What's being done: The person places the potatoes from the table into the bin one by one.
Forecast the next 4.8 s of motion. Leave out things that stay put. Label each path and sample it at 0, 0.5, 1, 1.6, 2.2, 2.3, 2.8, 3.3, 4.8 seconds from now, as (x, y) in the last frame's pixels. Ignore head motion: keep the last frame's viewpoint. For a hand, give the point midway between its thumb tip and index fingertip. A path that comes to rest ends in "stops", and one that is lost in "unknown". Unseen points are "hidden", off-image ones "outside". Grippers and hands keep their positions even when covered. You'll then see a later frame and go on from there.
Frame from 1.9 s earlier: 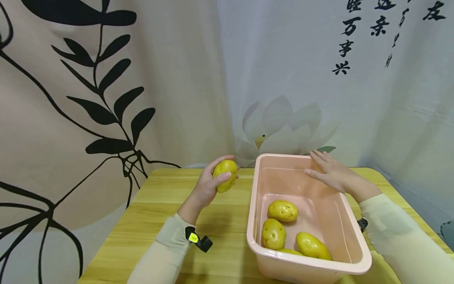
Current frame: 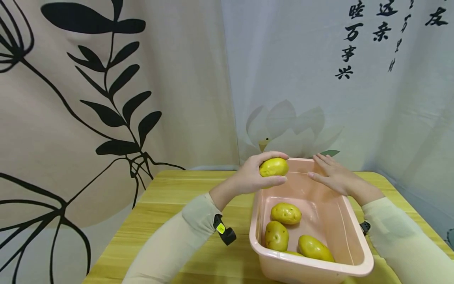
yellow potato: (274, 169) (287, 186) (293, 192) (294, 202) (292, 210) (292, 211) (302, 231) stops
left hand: (282, 169) (296, 185) (302, 191) (303, 204) (301, 207) (301, 206) (301, 200) (301, 197) (251, 174)

